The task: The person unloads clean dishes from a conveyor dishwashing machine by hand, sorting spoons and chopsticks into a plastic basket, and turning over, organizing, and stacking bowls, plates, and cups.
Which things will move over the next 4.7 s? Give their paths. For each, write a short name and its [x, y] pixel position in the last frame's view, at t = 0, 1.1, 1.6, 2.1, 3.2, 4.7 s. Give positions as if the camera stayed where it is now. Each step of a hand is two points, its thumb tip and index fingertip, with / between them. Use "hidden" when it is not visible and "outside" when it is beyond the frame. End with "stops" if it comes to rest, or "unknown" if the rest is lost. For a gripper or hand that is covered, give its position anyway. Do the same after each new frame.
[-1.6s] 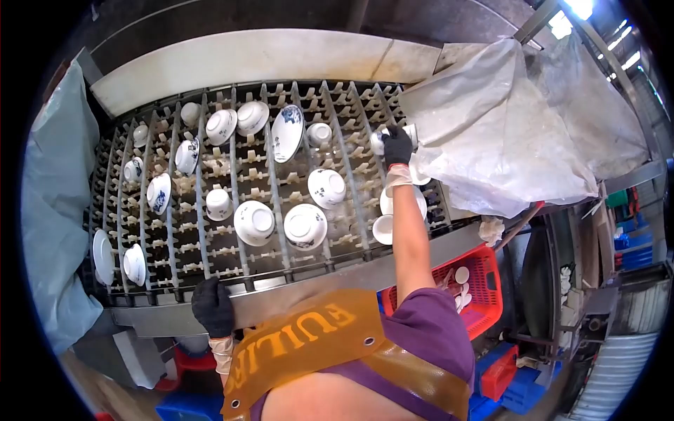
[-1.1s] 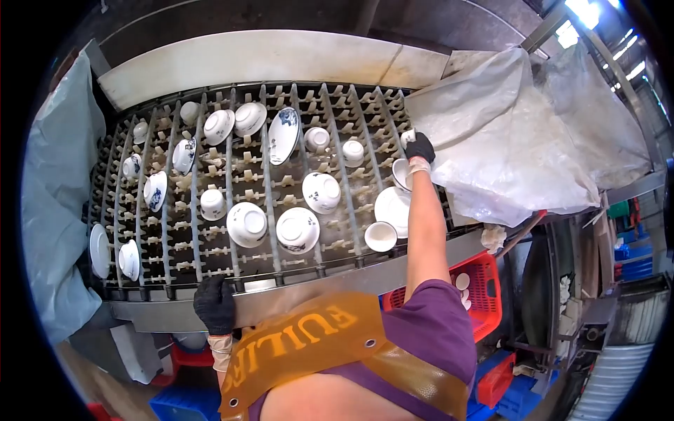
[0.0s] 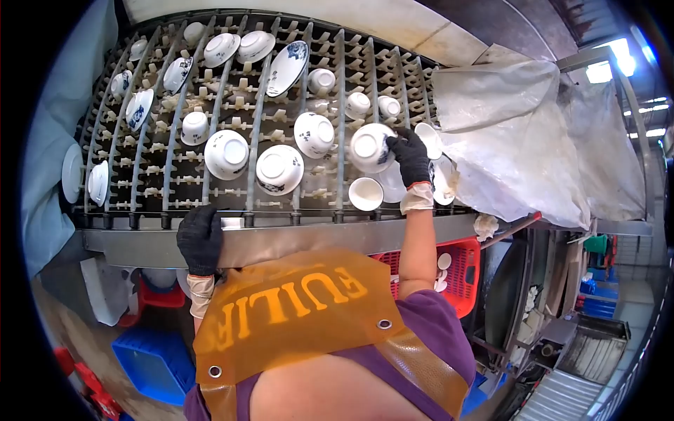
small white cup: [365, 194] [365, 194] [365, 194] [365, 194] [365, 194] [422, 193]
blue-patterned white bowl: [428, 140] [441, 137] [429, 152] [429, 152] [427, 163] [398, 166]
blue-patterned white plate: hidden [450, 175] [450, 175] [447, 178] [424, 107] [424, 107]
blue-patterned white plate: hidden hidden [432, 183] [432, 183] [432, 183] [462, 191]
left hand: [213, 217]/[212, 209] [248, 214]/[247, 204] [259, 214]/[257, 206] [268, 214]/[264, 207] [314, 215]/[312, 206] [427, 200]/[434, 187]
right hand: [389, 141]/[394, 133] [406, 125]/[418, 111] [431, 143]/[437, 135] [450, 170]/[446, 150] [413, 143]/[421, 131] [482, 186]/[489, 180]

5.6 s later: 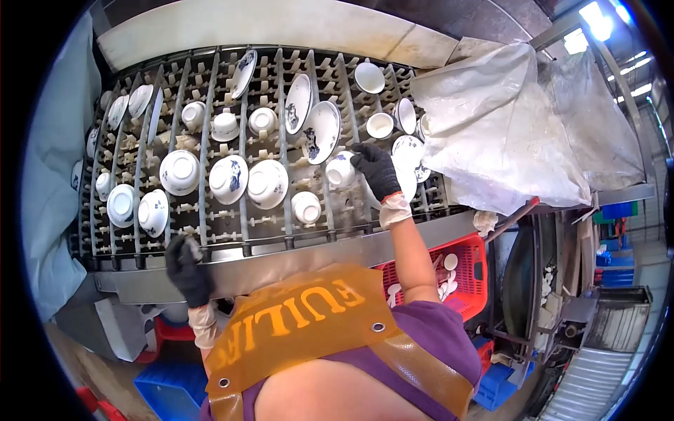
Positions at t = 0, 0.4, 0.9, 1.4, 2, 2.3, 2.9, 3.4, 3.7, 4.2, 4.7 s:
blue-patterned white cup: [341, 168] [340, 210] stops
small white cup: [379, 125] [363, 128] [335, 137] stops
blue-patterned white bowl: [369, 77] [369, 77] [362, 64] [334, 84] stops
blue-patterned white bowl: [404, 116] [404, 116] [404, 116] [400, 107] [360, 119] stops
blue-patterned white bowl: hidden [430, 126] [430, 126] [430, 126] [418, 99] [386, 90] stops
blue-patterned white plate: [403, 172] [403, 172] [403, 172] [403, 172] [403, 172] [403, 172] [389, 184] [381, 174] stops
small white cup: hidden hidden hidden hidden hidden [463, 162] [463, 162] [463, 162] [438, 164] [403, 190] [403, 190]
blue-patterned white cup: hidden hidden hidden hidden hidden hidden [454, 188] [454, 188] [454, 188] [449, 189] [423, 188]
left hand: [184, 247]/[183, 237] [185, 272]/[179, 264] [198, 265]/[192, 260] [314, 217]/[306, 212] [347, 190]/[346, 180] [316, 207]/[318, 199] [297, 219]/[294, 209] [313, 222]/[314, 213] [323, 222]/[323, 214] [341, 216]/[341, 208] [350, 215]/[348, 208]
right hand: [353, 161]/[353, 148] [362, 123]/[364, 115] [361, 64]/[363, 64] [395, 111]/[400, 95] [418, 100]/[426, 88] [400, 127]/[399, 121] [392, 174]/[390, 159] [411, 157]/[407, 147] [427, 171]/[431, 155] [448, 190]/[457, 178] [423, 173]/[423, 167]

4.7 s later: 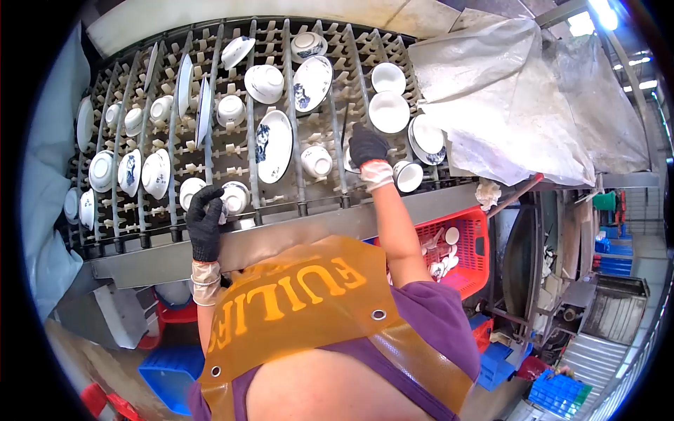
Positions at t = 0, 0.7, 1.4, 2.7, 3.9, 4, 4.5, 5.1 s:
blue-patterned white cup: [408, 176] [408, 176] [402, 169] [390, 169] stops
blue-patterned white plate: hidden hidden hidden [439, 90] [407, 59] stops
left hand: [217, 202]/[219, 193] [236, 196]/[238, 187] [256, 191]/[253, 182] [280, 188]/[275, 180] [304, 180]/[297, 174] [309, 178]/[302, 173] [315, 177]/[308, 171] [330, 175]/[323, 170]
right hand: [353, 140]/[355, 132] [439, 157]/[437, 156] [410, 169]/[413, 155] [377, 61]/[379, 58] [421, 64]/[423, 63] [418, 85]/[418, 81] [428, 81]/[428, 77] [429, 69]/[430, 69]

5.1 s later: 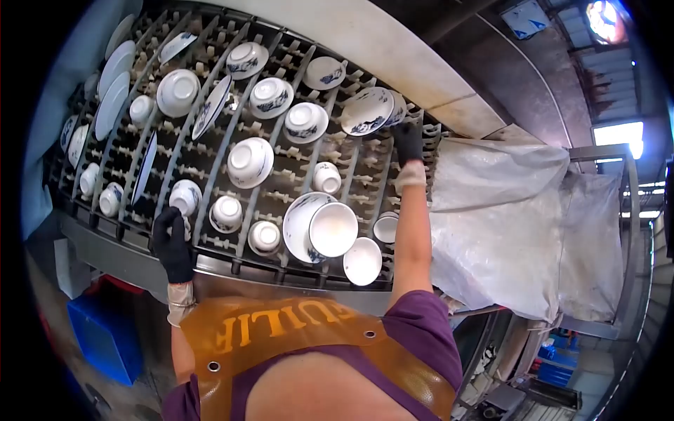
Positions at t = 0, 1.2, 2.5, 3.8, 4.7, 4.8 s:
blue-patterned white bowl: [333, 228] [366, 219] [371, 191] stops
white bowl: [362, 261] [362, 261] [356, 214] [324, 256] stops
blue-patterned white plate: hidden [393, 201] [408, 176] [400, 196] stops
left hand: [177, 221]/[174, 211] [213, 231]/[210, 222] [364, 226]/[358, 210] [324, 222]/[321, 211] stops
right hand: [392, 127]/[396, 127] [327, 216]/[337, 195] [412, 203]/[425, 193] [415, 136]/[429, 110] [427, 169]/[428, 157] [433, 181]/[433, 170]

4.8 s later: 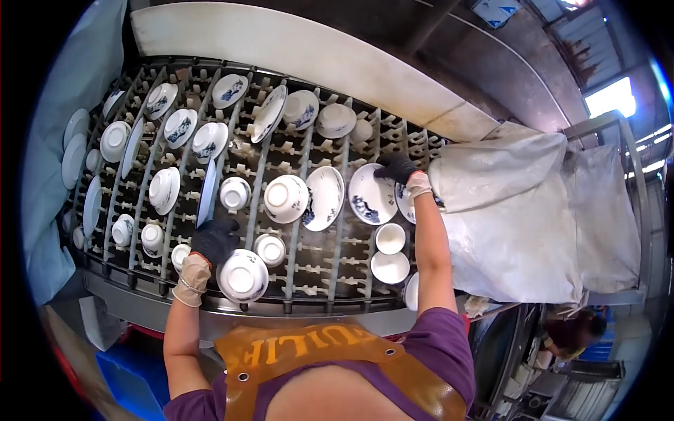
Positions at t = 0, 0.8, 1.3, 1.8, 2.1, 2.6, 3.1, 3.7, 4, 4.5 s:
white bowl: [242, 276] [246, 272] [220, 248] stops
blue-patterned white plate: [372, 194] [363, 162] stops
blue-patterned white plate: [406, 200] [408, 186] [396, 138] stops
small white cup: [390, 238] [390, 238] [380, 223] [354, 216] stops
blue-patterned white bowl: [390, 266] [390, 266] [390, 266] [380, 272] [356, 281] stops
blue-patterned white bowl: [412, 292] [412, 292] [412, 292] [412, 292] [412, 288] [392, 277] stops
blue-patterned white plate: hidden hidden [436, 247] [436, 247] [436, 247] [432, 247] [427, 253] [391, 183] stops
blue-patterned white plate: hidden hidden [447, 200] [447, 200] [447, 200] [447, 200] [447, 200] [441, 192] [436, 184] [432, 178]
left hand: [237, 238]/[236, 228] [255, 294]/[243, 259] [261, 273]/[259, 251] [261, 288]/[259, 278] [273, 293]/[271, 283] [293, 295]/[292, 286] [304, 296]/[303, 288] [315, 312]/[315, 306] [316, 311]/[317, 304] [332, 307]/[331, 300]
right hand: [376, 174]/[378, 160] [418, 166]/[424, 159] [387, 224]/[386, 211] [380, 287]/[384, 269] [400, 290]/[416, 272] [429, 254]/[439, 241] [440, 250]/[436, 244] [446, 178]/[453, 170] [452, 186]/[454, 180] [458, 157]/[465, 149]

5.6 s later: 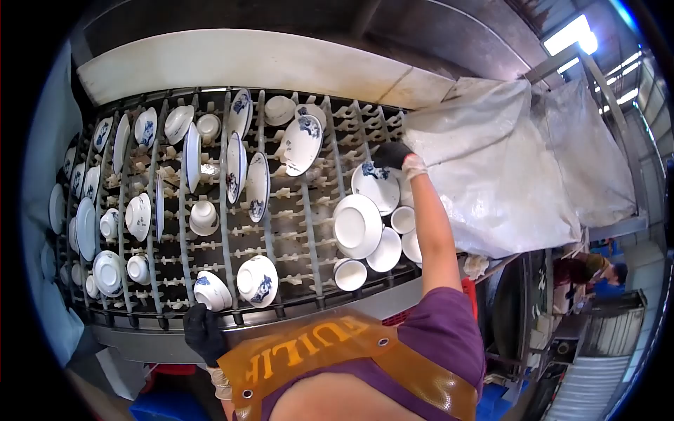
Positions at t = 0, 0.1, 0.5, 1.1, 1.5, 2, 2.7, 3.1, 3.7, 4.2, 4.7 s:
blue-patterned white plate: [375, 187] [373, 187] [349, 124] stops
blue-patterned white plate: [357, 225] [357, 225] [357, 225] [316, 194] [324, 166] stops
small blue-patterned bowl: [403, 220] [403, 220] [403, 220] [403, 220] [362, 233] [359, 183] stops
small white cup: [350, 275] [350, 275] [350, 275] [350, 275] [350, 275] [347, 273] [294, 258] stops
blue-patterned white bowl: [384, 249] [384, 249] [384, 249] [384, 249] [384, 249] [377, 248] [335, 234] stops
small white cup: hidden hidden hidden hidden hidden hidden [388, 221] [368, 247] stops
small white bowl: hidden hidden hidden hidden hidden hidden [411, 261] [413, 265] [379, 223] stops
blue-patterned white bowl: hidden hidden hidden hidden hidden hidden hidden [431, 259] [431, 259] [418, 251] [408, 249]
white plate: hidden hidden hidden [406, 183] [406, 183] [406, 183] [406, 183] [406, 183] [406, 183] [406, 183] [419, 178]
left hand: [208, 313]/[202, 306] [211, 314]/[205, 307] [219, 314]/[214, 307] [234, 313]/[231, 306] [303, 313]/[300, 304] [340, 291]/[338, 283] [311, 236]/[306, 228] [339, 290]/[338, 281] [349, 293]/[349, 285] [350, 288]/[350, 279] [306, 316]/[303, 309]
right hand: [375, 165]/[375, 156] [374, 168]/[372, 156] [361, 130]/[368, 123] [336, 195]/[326, 192] [368, 247]/[353, 225] [370, 228]/[372, 204] [397, 220]/[393, 208] [406, 274]/[407, 259] [403, 219]/[409, 205] [420, 238]/[424, 214] [424, 179]/[427, 153]

